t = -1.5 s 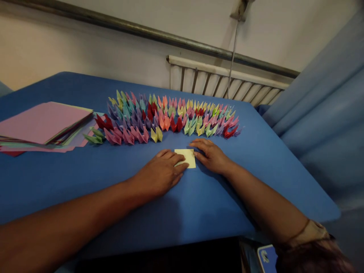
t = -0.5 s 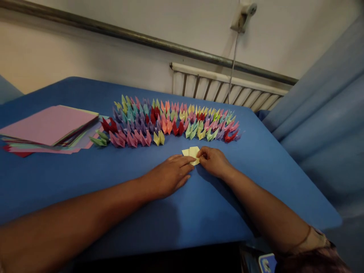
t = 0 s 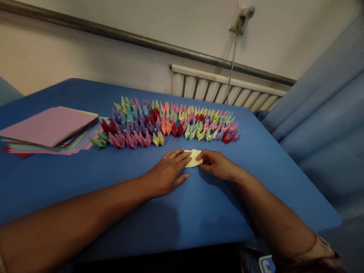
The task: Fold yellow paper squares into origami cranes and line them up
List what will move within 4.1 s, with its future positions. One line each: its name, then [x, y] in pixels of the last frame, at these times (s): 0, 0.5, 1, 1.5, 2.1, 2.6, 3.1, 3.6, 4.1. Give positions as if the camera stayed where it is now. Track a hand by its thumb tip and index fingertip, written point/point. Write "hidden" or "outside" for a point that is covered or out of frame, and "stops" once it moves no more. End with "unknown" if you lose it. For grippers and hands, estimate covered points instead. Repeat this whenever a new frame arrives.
left hand: [188, 175]/[193, 160] [187, 172]/[193, 166] [187, 172]/[192, 166] [185, 169]/[190, 166] [184, 173]/[191, 169] [186, 176]/[193, 167] [185, 175]/[191, 165] [184, 173]/[191, 165] [187, 181]/[194, 171]
right hand: [202, 166]/[197, 161] [203, 165]/[200, 164] [198, 157]/[199, 159] [198, 157]/[198, 158] [198, 157]/[199, 158] [199, 157]/[198, 156] [198, 159]/[192, 155] [195, 164]/[190, 163] [198, 160]/[189, 156]

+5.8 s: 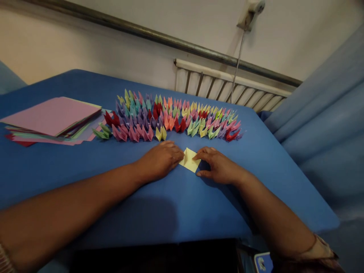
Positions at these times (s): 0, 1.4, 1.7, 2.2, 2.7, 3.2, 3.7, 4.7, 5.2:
right hand: [198, 175]/[192, 161] [194, 169]/[194, 168] [194, 165]/[195, 167] [195, 162]/[199, 164] [194, 161]/[198, 163] [194, 160]/[199, 162] [195, 160]/[200, 160] [191, 163]/[197, 153] [192, 165]/[196, 158]

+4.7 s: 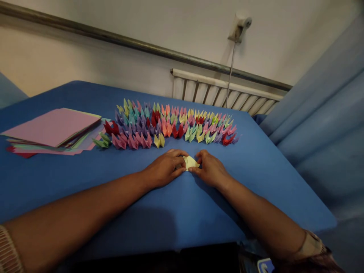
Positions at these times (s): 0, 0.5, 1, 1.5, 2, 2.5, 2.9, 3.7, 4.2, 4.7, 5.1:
yellow origami paper: [191, 163] [188, 163] [188, 164] [187, 165] [182, 159] [186, 158] [187, 170] [187, 156] [188, 164] [184, 154] [185, 156]
left hand: [186, 169]/[185, 170] [186, 171]/[190, 153] [186, 171]/[190, 150] [186, 169]/[191, 152] [187, 162]/[184, 160] [188, 163]/[187, 164] [189, 165]/[187, 163] [185, 156]/[185, 159] [187, 172]/[192, 157] [185, 164]/[184, 148] [185, 165]/[186, 147]
right hand: [190, 169]/[196, 158] [191, 170]/[195, 163] [191, 171]/[194, 157] [191, 171]/[192, 171] [187, 161]/[191, 164] [188, 161]/[191, 158] [189, 161]/[191, 165] [192, 156]/[191, 157] [193, 152]/[194, 161] [194, 154]/[190, 159] [192, 158]/[191, 159]

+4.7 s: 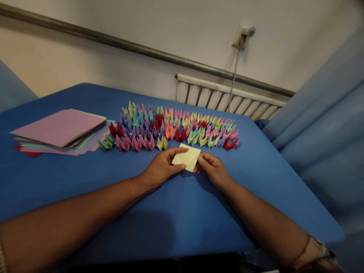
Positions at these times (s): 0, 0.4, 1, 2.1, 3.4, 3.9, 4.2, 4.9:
yellow origami paper: [187, 158] [188, 159] [190, 161] [188, 167] [191, 162] [188, 164] [187, 164] [186, 178]
left hand: [188, 167]/[188, 151] [188, 169]/[189, 151] [195, 178]/[187, 145] [183, 168]/[181, 167] [185, 163]/[179, 162] [180, 160]/[178, 157] [181, 159]/[182, 159] [190, 172]/[190, 163]
right hand: [197, 158]/[193, 163] [195, 161]/[193, 162] [193, 170]/[194, 173] [195, 165]/[191, 160] [199, 160]/[195, 155] [198, 163]/[191, 157] [198, 163]/[190, 159] [197, 169]/[190, 167]

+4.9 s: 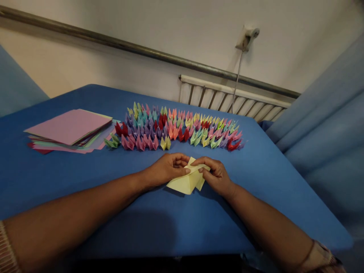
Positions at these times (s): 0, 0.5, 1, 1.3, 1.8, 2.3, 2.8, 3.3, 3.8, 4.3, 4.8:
yellow origami paper: [188, 177] [190, 166] [186, 161] [188, 161] [186, 163] [189, 167] [189, 167] [192, 170] [192, 170] [183, 174] [177, 192]
left hand: [193, 171]/[192, 163] [191, 164]/[183, 160] [189, 159]/[183, 159] [189, 159]/[181, 162] [191, 161]/[187, 160] [194, 163]/[193, 159] [195, 168]/[190, 162] [195, 173]/[190, 164] [190, 169]/[189, 159] [193, 166]/[188, 159] [188, 188]/[194, 171]
right hand: [199, 169]/[193, 167] [195, 164]/[194, 162] [201, 157]/[198, 163] [192, 163]/[199, 169] [192, 168]/[193, 172] [192, 164]/[199, 156] [190, 167]/[194, 167] [197, 161]/[201, 166] [195, 166]/[199, 169] [187, 179]/[189, 178] [189, 170]/[194, 173]

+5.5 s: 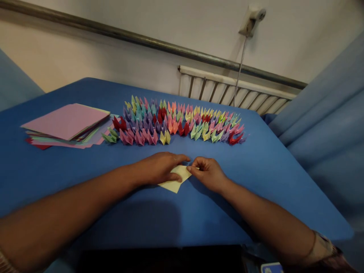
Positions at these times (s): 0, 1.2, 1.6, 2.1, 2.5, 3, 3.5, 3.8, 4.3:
yellow origami paper: [176, 179] [190, 162] stops
left hand: [183, 181]/[192, 165] [188, 170]/[191, 167] [187, 164]/[188, 164] [187, 162]/[185, 164] [188, 161]/[185, 163] [186, 161]/[186, 163] [186, 161]/[185, 164] [187, 161]/[185, 164] [186, 161]/[188, 161]
right hand: [187, 168]/[192, 174] [200, 179]/[195, 165] [197, 177]/[193, 163] [197, 176]/[192, 162] [197, 175]/[193, 160] [196, 175]/[193, 160] [197, 176]/[195, 162] [198, 174]/[196, 162] [194, 174]/[195, 160]

